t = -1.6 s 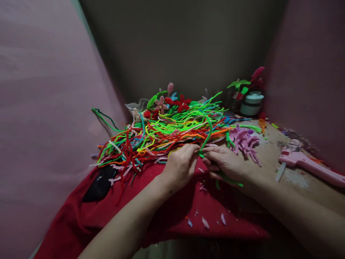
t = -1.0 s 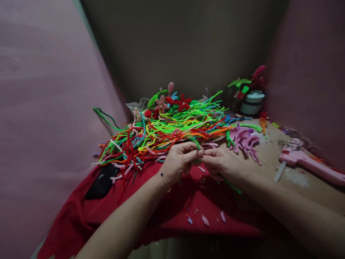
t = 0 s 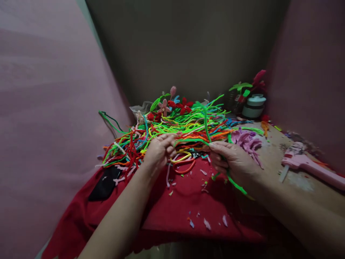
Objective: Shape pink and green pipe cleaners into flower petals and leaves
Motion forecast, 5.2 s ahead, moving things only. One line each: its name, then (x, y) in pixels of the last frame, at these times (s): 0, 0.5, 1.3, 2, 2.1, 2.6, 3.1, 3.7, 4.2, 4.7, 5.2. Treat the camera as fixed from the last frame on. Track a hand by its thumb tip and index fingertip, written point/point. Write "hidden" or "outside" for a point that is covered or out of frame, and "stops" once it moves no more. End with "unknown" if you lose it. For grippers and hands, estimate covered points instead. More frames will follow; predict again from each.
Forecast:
green pipe cleaner leaf: (209, 145) (199, 156) (198, 157) (200, 158) (200, 157) (203, 146) (199, 146) (211, 154) (207, 150) (197, 155) (199, 153)
left hand: (178, 136)/(178, 135) (189, 139)/(191, 145) (174, 133)/(173, 139) (199, 162)/(192, 162) (192, 158)/(185, 160) (188, 150)/(184, 158) (195, 146)/(197, 156) (213, 167)/(211, 176) (204, 156)/(206, 155) (197, 147)/(196, 153) (197, 149)/(194, 154)
right hand: (210, 146)/(208, 152) (201, 158)/(201, 164) (200, 160)/(201, 167) (201, 160)/(209, 167) (204, 160)/(208, 168) (218, 141)/(226, 146) (203, 151)/(199, 152) (212, 139)/(215, 142) (206, 148)/(208, 154) (199, 159)/(203, 165) (201, 155)/(203, 162)

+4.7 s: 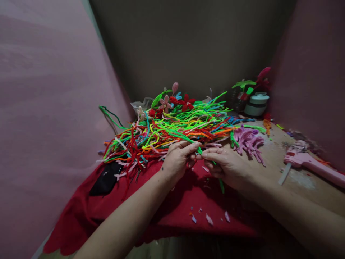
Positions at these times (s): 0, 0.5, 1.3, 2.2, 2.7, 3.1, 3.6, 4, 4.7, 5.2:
green pipe cleaner leaf: (200, 151) (202, 150) (204, 150) (201, 156) (201, 155) (204, 151) (200, 152) (197, 150) (197, 159) (199, 168)
left hand: (200, 144)/(199, 149) (200, 146)/(197, 150) (200, 151)/(206, 146) (201, 161)/(200, 165) (199, 158)/(197, 164) (185, 148)/(185, 146) (201, 156)/(199, 162) (203, 155)/(198, 161) (192, 156)/(185, 161) (195, 164)/(191, 167)
right hand: (201, 156)/(206, 162) (204, 151)/(206, 159) (206, 154)/(210, 159) (208, 162)/(211, 173) (206, 158)/(207, 168) (210, 151)/(213, 159) (204, 159)/(210, 169) (203, 158)/(206, 169) (199, 167)/(210, 180) (198, 160)/(192, 160)

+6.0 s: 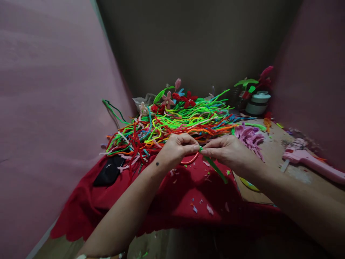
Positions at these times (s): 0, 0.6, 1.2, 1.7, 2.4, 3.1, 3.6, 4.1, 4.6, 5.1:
green pipe cleaner leaf: (209, 160) (207, 158) (209, 159) (202, 151) (199, 146) (197, 140) (198, 145) (196, 148) (195, 146) (209, 149)
left hand: (200, 148)/(199, 151) (201, 142)/(201, 144) (203, 140)/(201, 146) (198, 137)/(193, 147) (199, 137)/(192, 147) (209, 145)/(204, 149) (200, 138)/(194, 144) (193, 138)/(189, 141) (187, 134)/(186, 140) (205, 155)/(208, 155)
right hand: (201, 152)/(205, 159) (200, 147)/(201, 154) (198, 152)/(199, 156) (198, 156)/(202, 162) (201, 156)/(202, 162) (202, 153)/(204, 160) (202, 156)/(202, 161) (201, 158)/(201, 163) (202, 157)/(205, 164) (205, 160)/(211, 166)

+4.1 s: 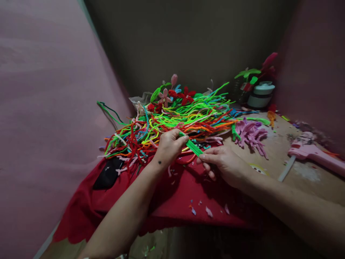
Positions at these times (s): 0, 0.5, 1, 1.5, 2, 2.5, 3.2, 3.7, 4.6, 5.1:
green pipe cleaner leaf: (194, 147) (193, 146) (207, 148) (204, 156) (201, 142) (203, 144) (204, 140) (204, 146) (193, 136) (188, 133)
left hand: (190, 137)/(186, 141) (184, 133)/(183, 140) (203, 155)/(207, 154) (202, 158)/(200, 163) (196, 146)/(196, 149) (197, 148)/(197, 151) (198, 145)/(200, 148) (199, 152)/(197, 158) (190, 138)/(188, 127) (202, 144)/(200, 146)
right hand: (199, 158)/(199, 164) (200, 157)/(203, 165) (203, 160)/(210, 166) (204, 163)/(207, 167) (207, 138)/(207, 147) (205, 150)/(209, 157) (203, 146)/(210, 151) (208, 148)/(207, 151) (205, 148)/(207, 156) (200, 153)/(204, 162)

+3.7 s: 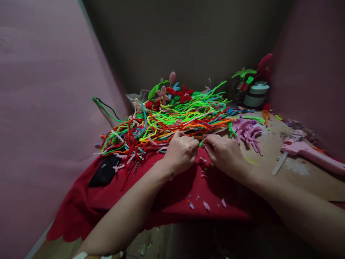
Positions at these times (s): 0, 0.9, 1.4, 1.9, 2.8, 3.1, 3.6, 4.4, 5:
green pipe cleaner leaf: (202, 143) (192, 133) (187, 131) (189, 131) (191, 143) (190, 142) (239, 111) (230, 123) (230, 123)
left hand: (196, 149)/(194, 154) (188, 134)/(187, 123) (199, 141)/(198, 143) (200, 142)/(200, 142) (189, 134)/(187, 138) (186, 130)/(186, 134) (180, 131)/(181, 134) (175, 135)/(176, 131) (190, 128)/(192, 122)
right hand: (205, 145)/(204, 148) (202, 145)/(204, 152) (198, 149)/(201, 158) (195, 149)/(199, 161) (199, 155)/(207, 164) (199, 154)/(207, 164) (233, 118)/(235, 127) (201, 149)/(200, 152) (198, 155)/(198, 160)

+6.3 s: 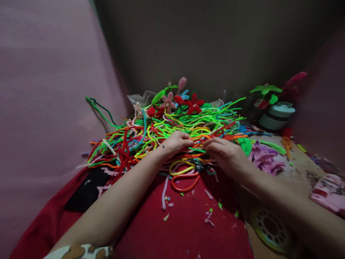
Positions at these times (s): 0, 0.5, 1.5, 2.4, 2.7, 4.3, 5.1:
green pipe cleaner: (201, 150) (210, 209) (208, 170) (224, 146) (217, 147) hidden (233, 175)
green pipe cleaner: hidden hidden hidden hidden (218, 154) hidden (203, 159)
left hand: (197, 144)/(192, 147) (193, 148)/(191, 150) (196, 139)/(197, 136) unknown
right hand: (210, 151)/(205, 155) (222, 211)/(217, 220) (209, 175)/(214, 178) (226, 154)/(222, 153) (221, 156)/(217, 159) unknown

